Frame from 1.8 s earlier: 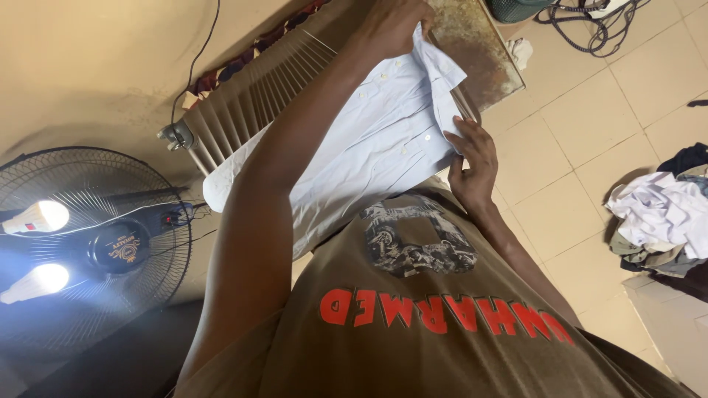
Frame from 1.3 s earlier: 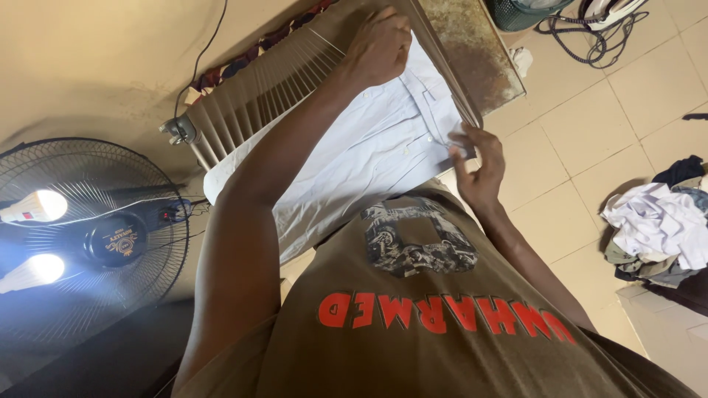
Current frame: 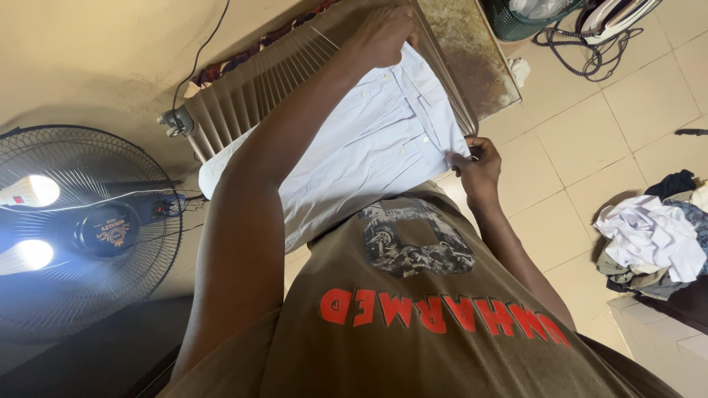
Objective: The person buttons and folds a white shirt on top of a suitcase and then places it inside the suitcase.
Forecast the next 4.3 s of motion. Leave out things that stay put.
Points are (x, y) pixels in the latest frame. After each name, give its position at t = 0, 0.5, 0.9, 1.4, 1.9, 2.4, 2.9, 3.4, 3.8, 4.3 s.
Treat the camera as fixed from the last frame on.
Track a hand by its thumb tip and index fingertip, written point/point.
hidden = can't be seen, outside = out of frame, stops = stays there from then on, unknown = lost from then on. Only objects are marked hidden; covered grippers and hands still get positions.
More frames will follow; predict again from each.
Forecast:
white button-up shirt: (348, 149) (353, 139) (341, 153) (333, 156) (317, 163) (310, 157) (314, 152) (326, 150) (331, 138) (353, 119)
right hand: (449, 153)/(463, 143) (479, 119)/(483, 111) (472, 141)/(475, 130) (433, 174)/(426, 164) (414, 175)/(418, 171) (401, 150)/(406, 143) (396, 103)/(422, 76) (404, 87)/(419, 82) (442, 63)/(454, 57) (470, 53)/(484, 30)

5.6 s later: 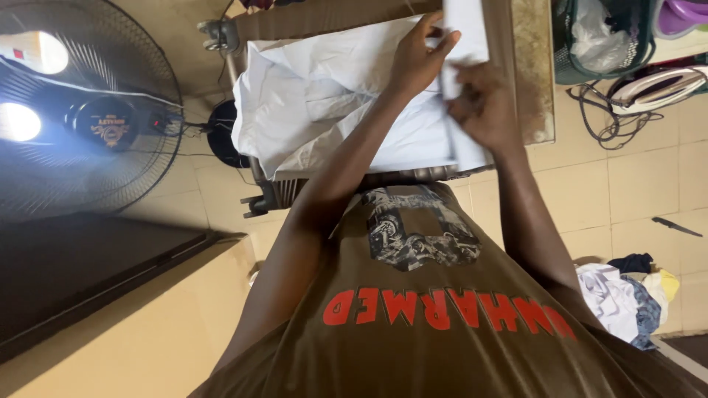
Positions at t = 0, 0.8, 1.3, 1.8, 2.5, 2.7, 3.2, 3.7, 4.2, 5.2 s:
white button-up shirt: (360, 102) (364, 94) (364, 91) (374, 94) (368, 103) (371, 103) (368, 107) (369, 102) (375, 71) (417, 60)
left hand: (455, 36)/(441, 14) (497, 52)/(504, 13) (503, 41)/outside (474, 13)/outside (442, 109)/(439, 73) (440, 113)/(438, 78) (433, 151)/(430, 113) (424, 144)/(417, 124) (452, 169)/(439, 130) (385, 151)/(390, 116)
right hand: (448, 104)/(455, 72) (416, 118)/(439, 78) (418, 148)/(444, 106) (462, 165)/(472, 150) (469, 94)/(483, 77) (470, 91)/(485, 67) (440, 104)/(448, 71) (408, 100)/(410, 57) (407, 68)/(413, 36) (472, 140)/(452, 101)

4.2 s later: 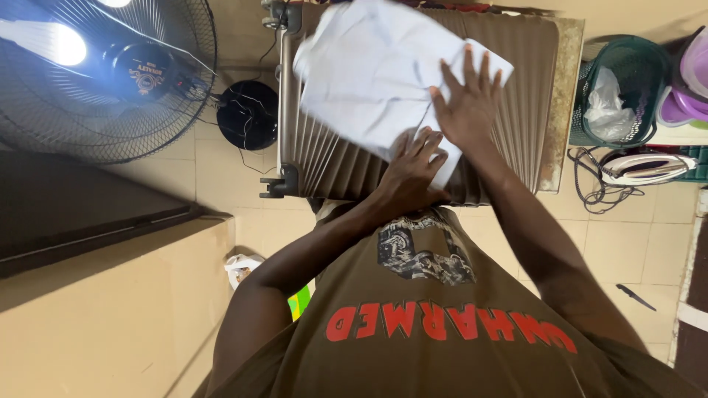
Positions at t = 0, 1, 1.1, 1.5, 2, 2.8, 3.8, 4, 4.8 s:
white button-up shirt: (396, 86) (437, 87) (435, 88) (436, 87) (438, 88) (433, 97) (430, 105) (429, 105) (430, 116)
left hand: (445, 197)/(442, 157) (387, 163)/(400, 132) (386, 163)/(395, 132) (370, 154)/(380, 139) (380, 137)/(366, 102) (405, 132)/(409, 99) (369, 162)/(394, 130) (365, 160)/(392, 126) (366, 110)/(356, 78)
right hand: (427, 91)/(438, 65) (469, 175)/(459, 133) (470, 171)/(461, 132) (474, 174)/(472, 150) (488, 142)/(492, 135) (462, 128)/(486, 102) (450, 174)/(455, 137) (462, 168)/(462, 134) (480, 118)/(511, 92)

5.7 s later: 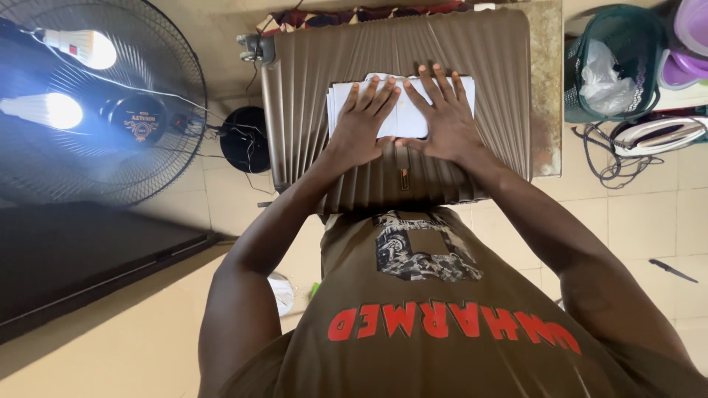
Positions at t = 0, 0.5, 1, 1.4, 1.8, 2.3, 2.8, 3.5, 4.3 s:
white button-up shirt: (402, 107) (395, 91) (418, 112) (440, 133) (478, 149) (501, 149) (533, 150) (620, 169) (446, 148)
brown hard-shell suitcase: (398, 108) (398, 108) (398, 108) (398, 108) (398, 108) (405, 115) (401, 122) (425, 98) (412, 107)
left hand: (393, 138)/(395, 86) (383, 105)/(364, 68) (387, 125)/(385, 119) (357, 209)/(361, 219) (331, 228)/(340, 221) (327, 215)/(326, 213) (283, 204)/(311, 186) (292, 190)/(312, 202) (273, 58)/(322, 52)
right hand: (399, 146)/(409, 82) (420, 112)/(416, 80) (438, 118)/(418, 110) (475, 128)/(444, 120) (518, 147)/(485, 134) (548, 160)/(511, 136) (581, 166)/(546, 129) (622, 215)/(594, 189) (458, 145)/(442, 138)

